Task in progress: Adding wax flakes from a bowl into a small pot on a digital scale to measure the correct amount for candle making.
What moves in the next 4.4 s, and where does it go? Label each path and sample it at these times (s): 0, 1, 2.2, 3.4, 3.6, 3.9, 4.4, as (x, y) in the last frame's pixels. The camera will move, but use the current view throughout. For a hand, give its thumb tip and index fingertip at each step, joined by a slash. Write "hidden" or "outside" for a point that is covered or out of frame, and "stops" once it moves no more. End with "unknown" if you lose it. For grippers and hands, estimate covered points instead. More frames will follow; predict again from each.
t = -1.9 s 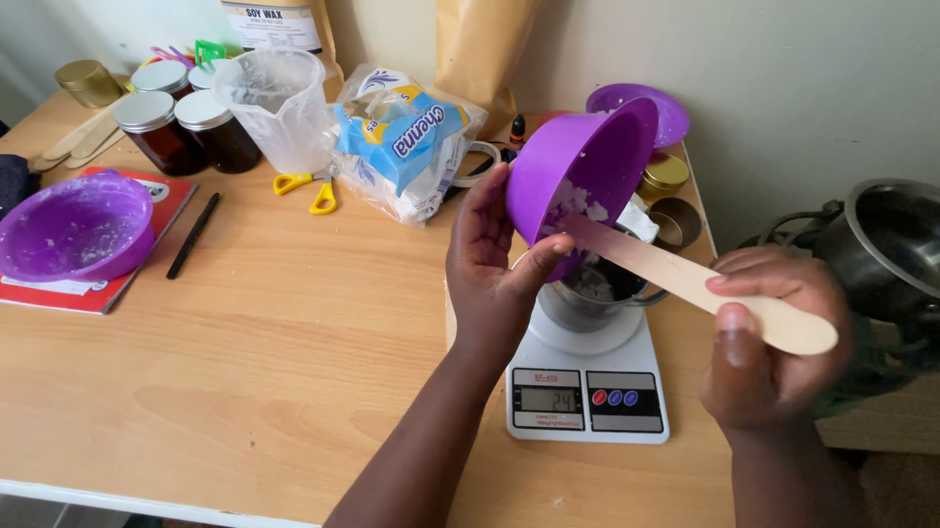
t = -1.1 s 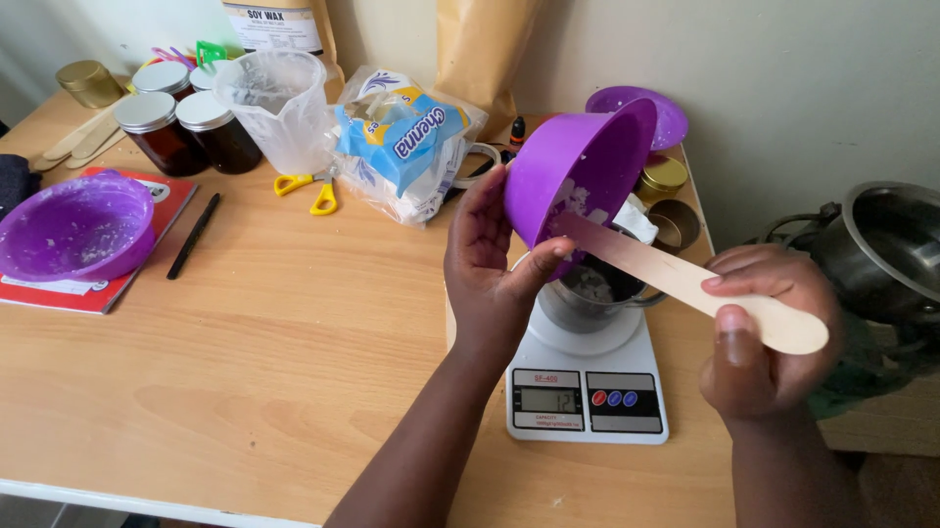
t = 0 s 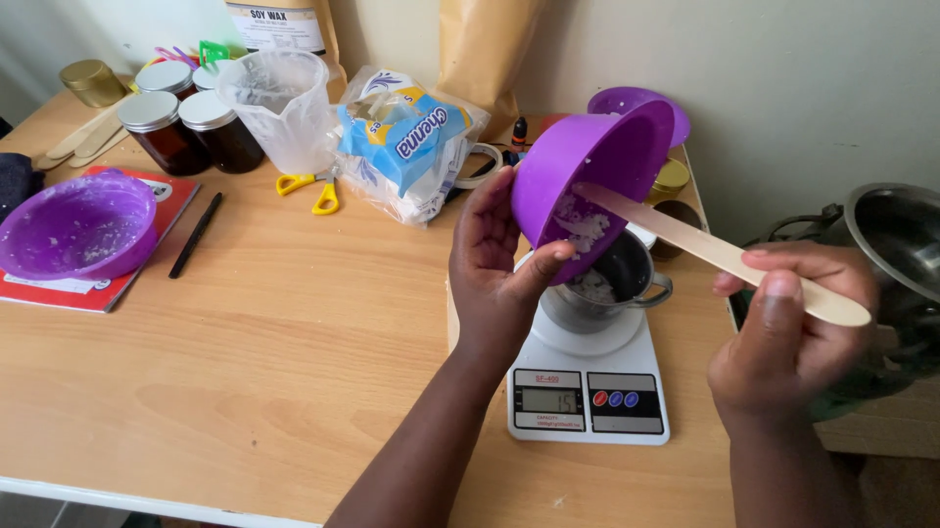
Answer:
purple plastic bowl: (590, 183) (585, 182) (541, 167) (611, 189) (621, 192) (619, 190) (613, 190)
flat wooden stirring stick: (720, 254) (668, 268) (591, 279) (772, 298) (746, 293) (779, 295) (770, 296)
left hand: (565, 250)/(506, 174) (551, 236)/(491, 171) (489, 206)/(462, 163) (585, 257)/(567, 193) (593, 269)/(576, 201) (588, 268)/(549, 184) (584, 261)/(543, 184)
right hand: (783, 277)/(763, 261) (700, 288)/(684, 277) (588, 313)/(590, 276) (819, 309)/(798, 296) (773, 298)/(750, 288) (814, 298)/(794, 289) (797, 301)/(783, 293)

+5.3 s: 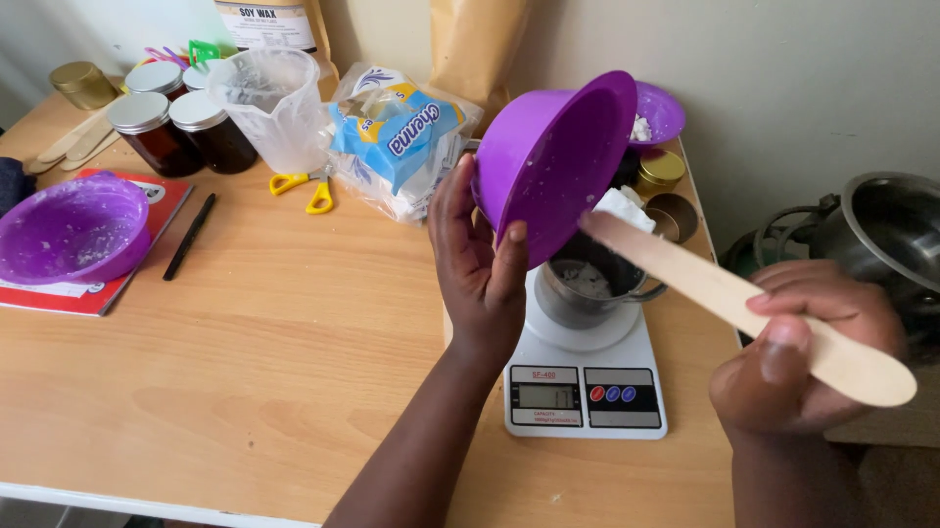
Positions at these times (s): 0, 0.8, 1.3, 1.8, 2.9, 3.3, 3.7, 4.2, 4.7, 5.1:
purple plastic bowl: (555, 166) (479, 174) (495, 184) (507, 197) (495, 188) (497, 188) (512, 193) (494, 182) (520, 191) (509, 186)
flat wooden stirring stick: (746, 305) (609, 277) (586, 296) (559, 276) (567, 293) (565, 288) (559, 272) (586, 322) (578, 286) (584, 316)
left hand: (513, 225)/(464, 162) (411, 211)/(421, 186) (442, 232)/(425, 185) (447, 244)/(444, 202) (439, 242)/(435, 195) (440, 239)/(435, 194) (453, 242)/(465, 206) (438, 238)/(428, 193) (456, 237)/(470, 206) (437, 233)/(449, 192)
right hand: (783, 322)/(769, 310) (618, 324)/(609, 285) (585, 323)/(583, 297) (546, 313)/(551, 278) (558, 321)/(559, 295) (558, 321)/(558, 291) (551, 312)/(549, 280) (594, 341)/(581, 320) (581, 317)/(573, 290) (609, 333)/(583, 323)

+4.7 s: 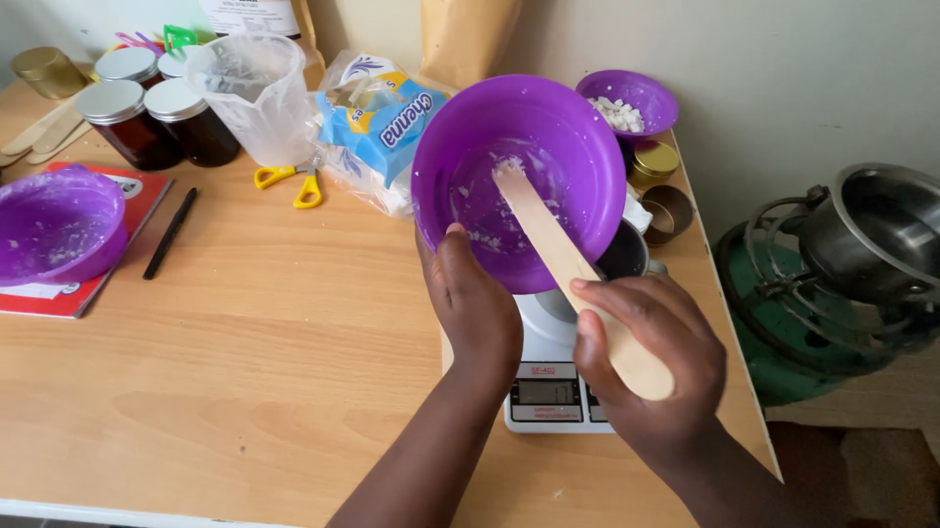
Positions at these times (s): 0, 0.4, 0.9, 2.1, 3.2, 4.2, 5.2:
purple plastic bowl: (519, 183) (507, 177) (511, 178) (503, 176) (515, 180) (529, 182) (538, 184)
flat wooden stirring stick: (582, 280) (588, 311) (582, 282) (602, 300) (624, 316) (630, 292) (574, 290)
left hand: (452, 231)/(466, 198) (433, 227)/(444, 184) (437, 228)/(442, 193) (443, 232)/(427, 177) (445, 228)/(441, 185) (451, 229)/(455, 187) (461, 233)/(461, 185)
right hand: (584, 313)/(576, 285) (615, 328)/(587, 318) (618, 297)/(586, 285) (595, 322)/(597, 302) (638, 332)/(617, 314) (680, 299)/(633, 296) (585, 339)/(578, 291)

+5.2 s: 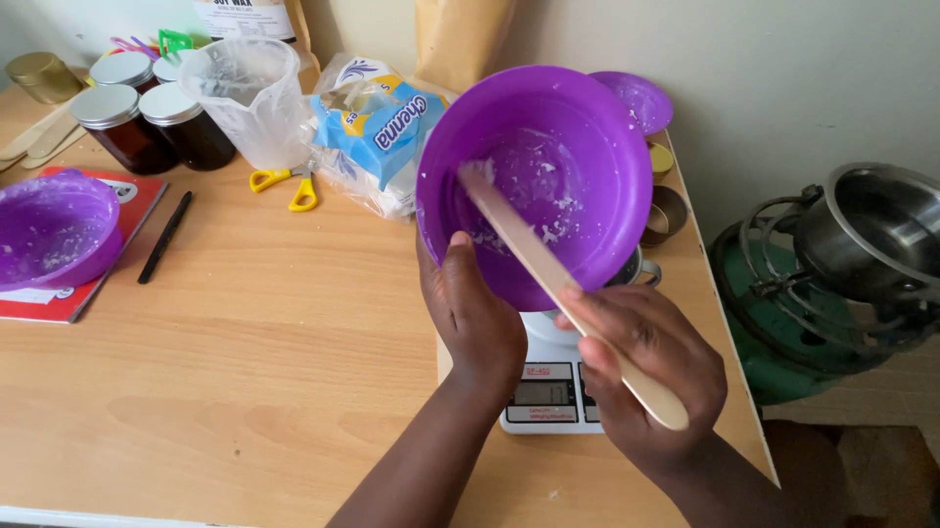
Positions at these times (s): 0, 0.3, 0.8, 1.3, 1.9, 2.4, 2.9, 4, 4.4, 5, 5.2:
purple plastic bowl: (533, 188) (538, 188) (564, 194) (554, 184) (645, 119) (632, 136) (648, 148) stops
flat wooden stirring stick: (570, 295) (568, 332) (598, 291) (727, 291) (776, 206) (721, 205) (706, 249) (748, 238) (717, 257) (721, 249) (733, 247)
left hand: (457, 238)/(457, 189) (460, 241)/(453, 183) (484, 250)/(473, 185) (478, 236)/(456, 168) (549, 122)/(561, 61) (554, 130)/(582, 74) (569, 154)/(618, 80) (564, 162)/(617, 80) (562, 160)/(615, 80) (568, 145)/(609, 84) (565, 138)/(607, 75)
right hand: (581, 344)/(574, 295) (580, 377)/(572, 315) (606, 321)/(592, 283) (725, 284)/(717, 268) (823, 256)/(787, 190) (744, 237)/(743, 202) (727, 272)/(701, 256) (813, 278)/(763, 238) (744, 269)/(705, 249) (750, 260)/(712, 246) (778, 271)/(729, 245)

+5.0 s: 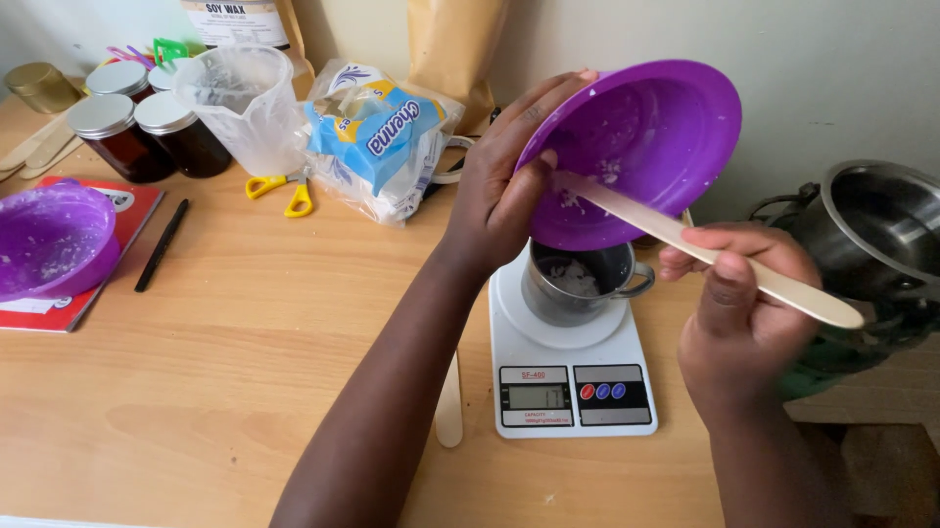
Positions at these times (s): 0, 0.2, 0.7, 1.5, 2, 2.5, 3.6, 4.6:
purple plastic bowl: (627, 154) (626, 150) (618, 147) (638, 155) (641, 151) (642, 138) (628, 123) (347, 214)
flat wooden stirring stick: (705, 248) (717, 245) (748, 234) (744, 244) (773, 261) (766, 264) (746, 245) (697, 251)
left hand: (550, 147)/(590, 85) (547, 139)/(587, 77) (536, 151)/(582, 73) (568, 184)/(623, 116) (571, 189)/(629, 121) (564, 182)/(620, 109) (554, 174)/(590, 96) (290, 203)/(286, 207)
right hand: (732, 258)/(698, 245) (758, 269)/(715, 243) (777, 242)/(743, 224) (782, 252)/(738, 236) (807, 258)/(771, 249) (829, 250)/(765, 256) (800, 246)/(747, 240) (729, 235)/(689, 244)

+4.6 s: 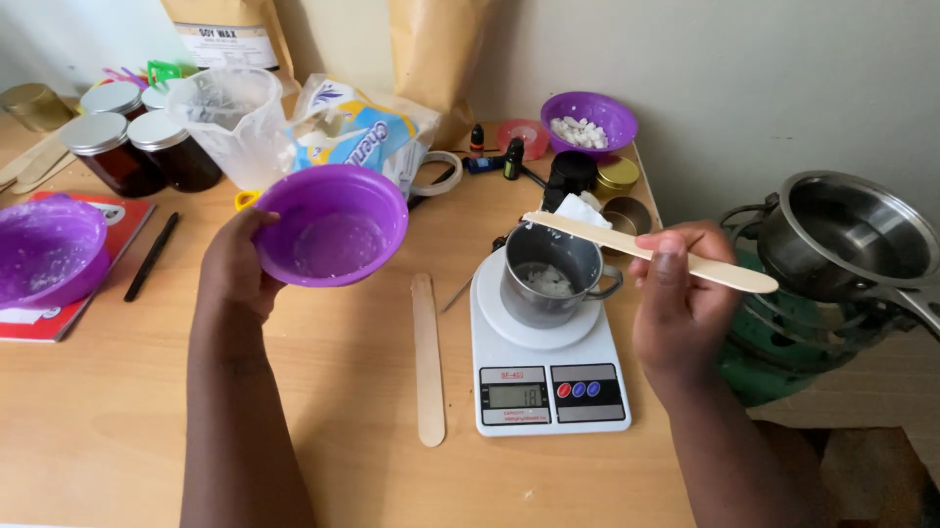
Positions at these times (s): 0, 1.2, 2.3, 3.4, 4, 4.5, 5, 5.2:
purple plastic bowl: (331, 226) (292, 272) stops
flat wooden stirring stick: (649, 252) (634, 288) (629, 324) (668, 310) (658, 288) (685, 279) (661, 247) (645, 245)
purple plastic bowl with wax chunks: (589, 125) (588, 117) (595, 107) (508, 93) (539, 114) (549, 134) (553, 163) (550, 167)
left hand: (275, 216)/(272, 220) (557, 105)/(544, 114) (554, 117)/(562, 129) (452, 130)/(466, 94) (472, 141)/(500, 109) (473, 155)/(512, 109) (481, 171)/(521, 125) (483, 173)/(535, 132)
right hand: (674, 236)/(644, 247) (648, 294)/(633, 287) (687, 359)/(673, 366) (703, 382)/(702, 314) (672, 343)/(685, 289) (730, 320)/(712, 275) (677, 266)/(686, 248) (670, 277)/(667, 244)

